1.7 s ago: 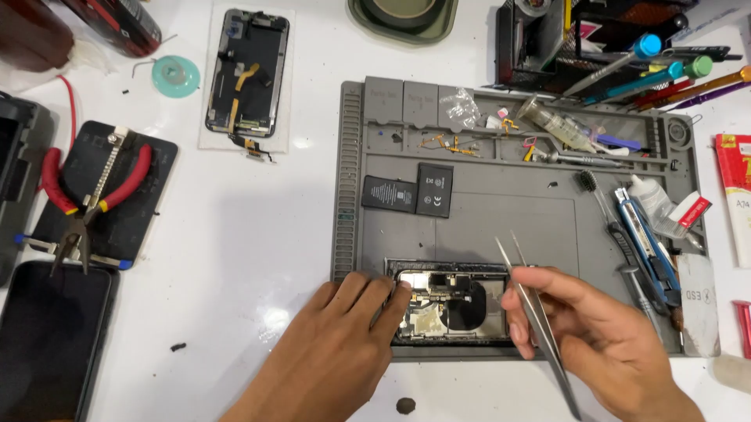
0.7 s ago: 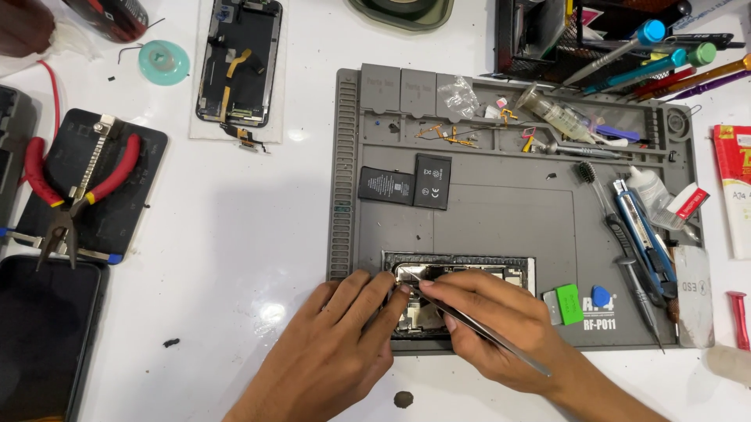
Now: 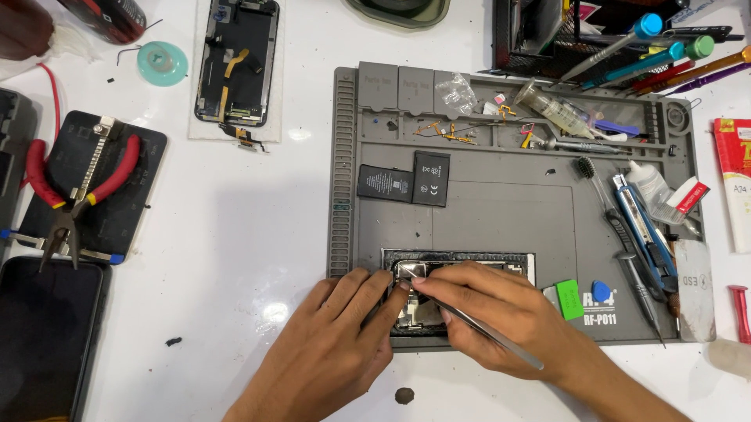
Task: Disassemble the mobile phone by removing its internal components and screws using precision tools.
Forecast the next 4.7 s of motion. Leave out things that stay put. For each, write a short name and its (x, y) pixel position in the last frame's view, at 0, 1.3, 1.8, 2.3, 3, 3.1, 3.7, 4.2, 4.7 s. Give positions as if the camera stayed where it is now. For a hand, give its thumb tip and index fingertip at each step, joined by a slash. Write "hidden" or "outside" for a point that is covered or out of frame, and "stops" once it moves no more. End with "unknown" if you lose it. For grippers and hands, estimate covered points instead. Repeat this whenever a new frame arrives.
metal tweezers: (475, 322) (477, 326) (562, 291) (664, 256) (604, 243) (604, 243) (572, 219) (528, 197) (534, 200)
left hand: (386, 331)/(402, 288) (396, 278)/(395, 269) (384, 258)/(388, 262) (390, 207)/(388, 216) (378, 202)/(382, 210) (367, 206)/(381, 210) (371, 215)/(386, 206) (386, 256)/(390, 249) (372, 269)/(385, 266)
right hand: (444, 309)/(418, 283) (451, 308)/(426, 283) (528, 276)/(510, 245) (613, 260)/(594, 244) (587, 249)/(553, 240) (587, 249)/(552, 242) (571, 238)/(563, 214) (529, 207)/(533, 183) (535, 224)/(545, 197)

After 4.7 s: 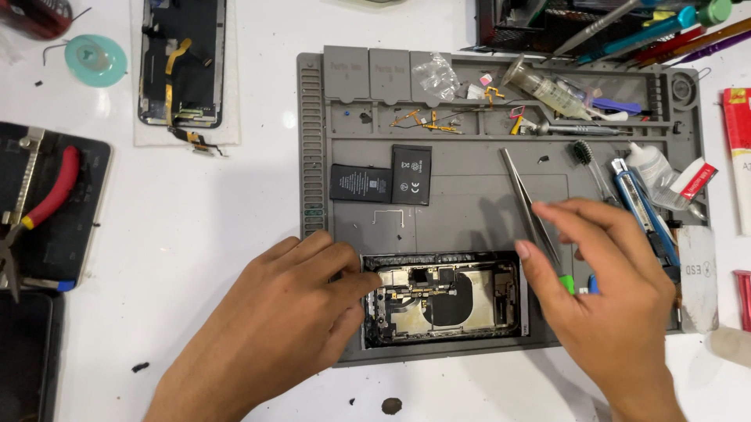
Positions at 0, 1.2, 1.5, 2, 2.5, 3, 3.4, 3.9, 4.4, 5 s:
left hand: (354, 295)/(368, 290) (417, 260)/(416, 243) (405, 283)/(395, 277) (409, 296)/(404, 262) (402, 288)/(401, 265) (394, 310)/(381, 313) (397, 307)/(386, 315) (386, 294)/(376, 284) (389, 317)/(390, 315) (394, 328)/(398, 307)
right hand: (532, 237)/(543, 208) (688, 204)/(700, 189) (559, 256)/(559, 251) (474, 304)/(473, 287) (640, 226)/(647, 217) (709, 297)/(716, 292) (655, 327)/(659, 324) (618, 367)/(617, 355) (583, 238)/(580, 226) (586, 246)/(583, 238)

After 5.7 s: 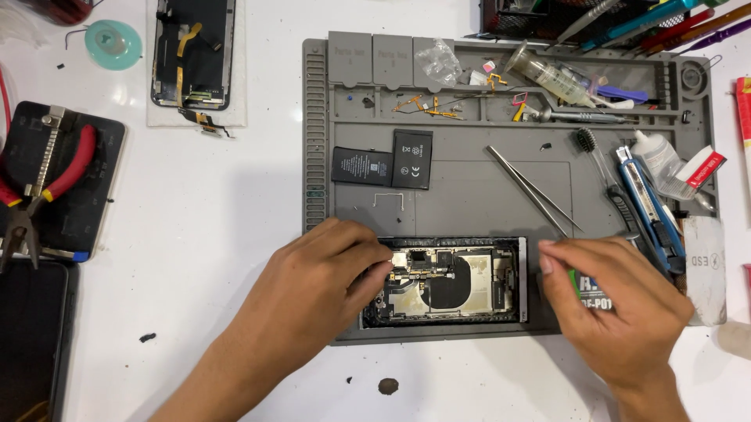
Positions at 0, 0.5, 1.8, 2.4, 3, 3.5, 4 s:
left hand: (383, 266)/(385, 260) (379, 267)/(381, 260) (360, 293)/(375, 276) (368, 303)/(373, 285) (364, 293)/(369, 288) (359, 295)/(372, 283) (361, 299)/(375, 281)
right hand: (551, 247)/(547, 245) (402, 340)/(396, 282) (421, 318)/(417, 293) (398, 317)/(403, 301) (404, 303)/(408, 294) (397, 305)/(407, 291) (398, 308)/(410, 305)

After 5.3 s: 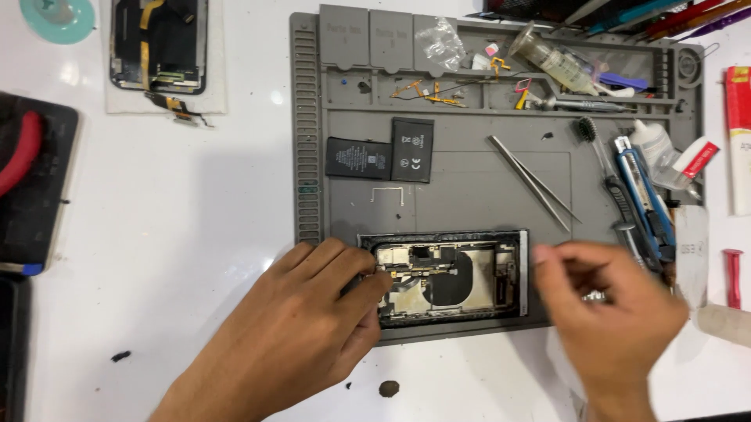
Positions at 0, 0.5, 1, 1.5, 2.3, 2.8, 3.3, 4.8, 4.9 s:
red precision screwdriver: (733, 281) (733, 281) (733, 281) (733, 281) (733, 281) (733, 281) (733, 281) (479, 309) (473, 313)
small translucent dropper bottle: (726, 325) (726, 325) (726, 325) (726, 325) outside outside hidden hidden hidden
metal ESD pry card: (691, 252) (691, 252) (694, 243) (686, 225) (689, 243) stops
left hand: (369, 303)/(379, 287) (349, 304)/(371, 284) (345, 295)/(365, 285) (335, 298)/(363, 287) (328, 294)/(360, 284) (329, 286)/(358, 273) (367, 301)/(385, 284) (380, 332)/(377, 295) (381, 333)/(375, 297)
right hand: (542, 248)/(551, 246) (677, 263)/(683, 255) (679, 247)/(681, 233) (680, 243)/(679, 209) outside outside (690, 288)/(702, 294) (418, 297)/(426, 286) (418, 297)/(424, 288)

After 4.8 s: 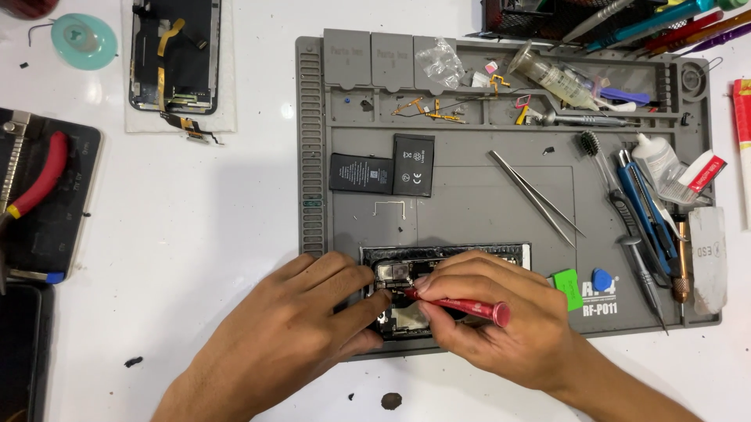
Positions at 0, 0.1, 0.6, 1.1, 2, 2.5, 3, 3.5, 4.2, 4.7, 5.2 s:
red precision screwdriver: (460, 305) (456, 309) (445, 278) (423, 341) (427, 348) (442, 269) (452, 265) (559, 253) (552, 258) stops
left hand: (382, 336)/(380, 299) (384, 337)/(378, 301) (378, 335)/(378, 298) (377, 327)/(369, 302) (375, 323)/(364, 306) (375, 327)/(374, 297) (377, 327)/(374, 285) (388, 314)/(374, 278) (374, 337)/(382, 246) (371, 325)/(383, 255) (376, 324)/(372, 275)
right hand: (419, 301)/(427, 290) (419, 301)/(426, 293) (424, 282)/(427, 269) (409, 314)/(415, 308) (407, 325)/(407, 312) (424, 278)/(424, 263) (429, 275)/(428, 265) (542, 277)/(537, 245) (390, 311)/(404, 311) (384, 302)/(395, 317) (378, 304)/(395, 312)

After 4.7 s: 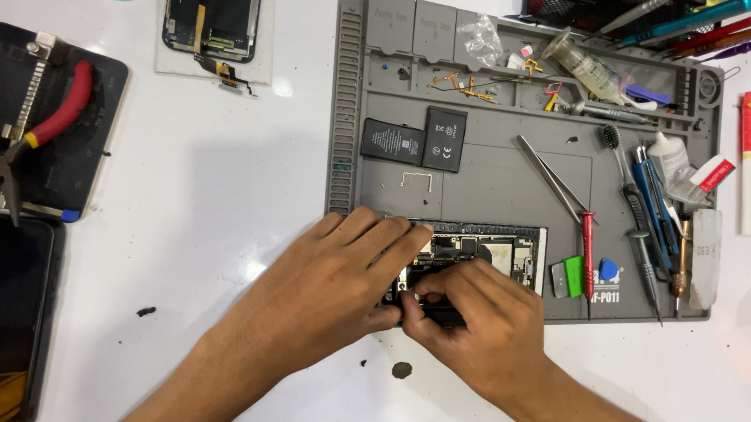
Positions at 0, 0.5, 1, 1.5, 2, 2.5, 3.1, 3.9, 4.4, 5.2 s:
front camera module with flex cables: (402, 280) (402, 280) (402, 280) (402, 280) (402, 280) (402, 280) (402, 280) (414, 277) (421, 284) (416, 285)
left hand: (396, 306)/(420, 236) (400, 306)/(403, 256) (399, 304)/(397, 259) (400, 299)/(398, 259) (408, 311)/(398, 254) (408, 309)/(399, 256) (403, 306)/(401, 257) (405, 313)/(405, 256) (408, 272)/(403, 273) (404, 282)/(407, 265)
right hand: (415, 283)/(426, 298) (411, 285)/(429, 294) (412, 287)/(427, 297) (410, 288)/(424, 296) (408, 285)/(425, 297) (411, 283)/(429, 298) (410, 290)/(428, 296) (415, 297)/(429, 300) (419, 304)/(433, 298) (418, 310)/(431, 308)

